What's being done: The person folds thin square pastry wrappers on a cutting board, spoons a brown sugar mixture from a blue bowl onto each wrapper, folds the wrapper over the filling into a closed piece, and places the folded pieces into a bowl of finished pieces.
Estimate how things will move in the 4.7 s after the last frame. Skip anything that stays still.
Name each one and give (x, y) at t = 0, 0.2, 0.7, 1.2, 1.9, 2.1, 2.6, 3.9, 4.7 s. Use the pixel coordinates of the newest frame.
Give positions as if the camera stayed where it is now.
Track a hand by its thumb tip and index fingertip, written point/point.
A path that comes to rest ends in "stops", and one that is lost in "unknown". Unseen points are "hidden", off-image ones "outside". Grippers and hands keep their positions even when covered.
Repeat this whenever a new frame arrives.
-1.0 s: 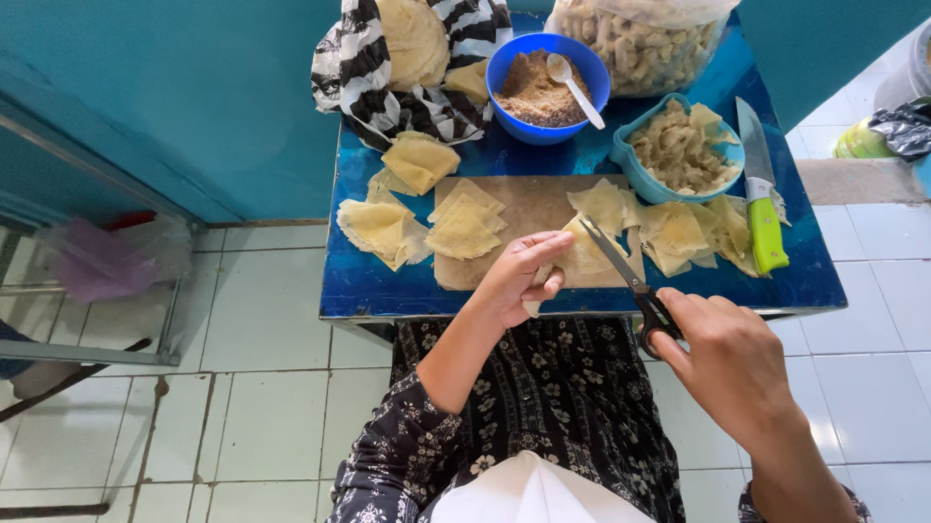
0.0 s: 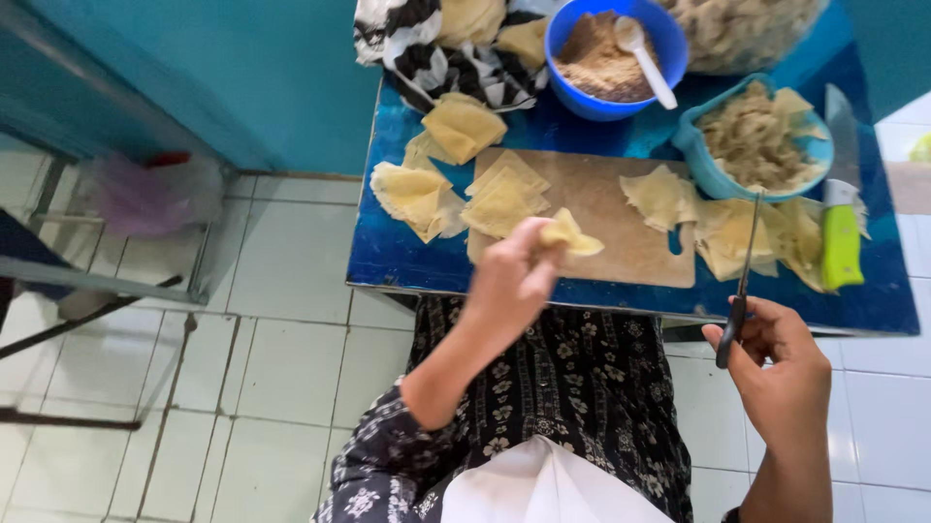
black-handled scissors: (740, 296) (731, 293) (758, 303) (864, 290) (812, 253) (829, 223) stops
folded yellow wrapper stack: (570, 235) (508, 237) (520, 239) (498, 237) stops
small pale folded wrapper stack: hidden hidden hidden hidden (604, 257) (613, 258) (624, 278) (670, 201) (673, 241)
thin square pastry wrapper: (655, 196) (655, 196) (655, 196) (655, 196) (655, 196) (655, 196) (655, 196) (608, 228) (606, 212)
left hand: (561, 250)/(562, 234) (500, 242)/(496, 228) (502, 243)/(493, 234) (492, 254)/(465, 214) (594, 236)/(602, 213) (589, 229)/(606, 212) (603, 264)/(601, 228) (593, 266)/(603, 245) (657, 253)/(656, 238)
right hand: (709, 329)/(737, 302) (703, 333)/(731, 301) (731, 337)/(752, 307) (816, 322)/(863, 315) (810, 276)/(829, 269) (743, 268)/(754, 250) (640, 283)/(630, 274) (677, 228)/(694, 220) (688, 245)/(699, 230)

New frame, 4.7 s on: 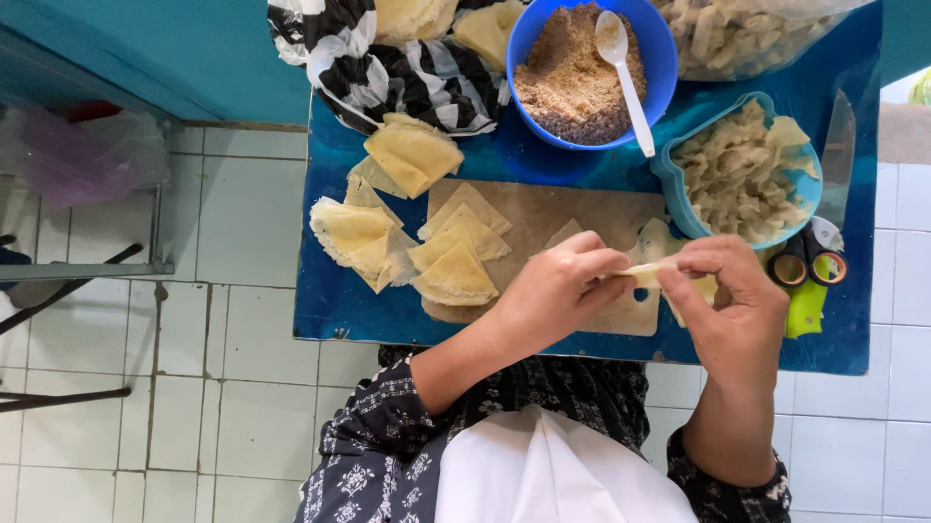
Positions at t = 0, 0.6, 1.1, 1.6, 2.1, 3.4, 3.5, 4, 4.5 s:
small pale folded wrapper stack: (644, 272) (644, 264) (639, 266) (597, 255) (595, 289) hidden hidden hidden hidden
thin pale pastry wrapper: hidden hidden hidden (674, 280) (649, 252) (655, 243) stops
left hand: (625, 286)/(627, 269) (634, 276)/(647, 237) (626, 262)/(638, 242) (595, 245)/(594, 231) (586, 276)/(592, 267) (430, 293)/(416, 269) (409, 285)/(392, 265) (387, 264)/(374, 256) (383, 243)/(374, 232)
right hand: (660, 273)/(672, 260) (678, 257)/(677, 250) (665, 283)/(665, 259) (704, 255)/(717, 254) (661, 266)/(660, 237) (528, 287)/(527, 274) (555, 283)/(556, 274) (568, 259)/(568, 256) (543, 244)/(545, 240)

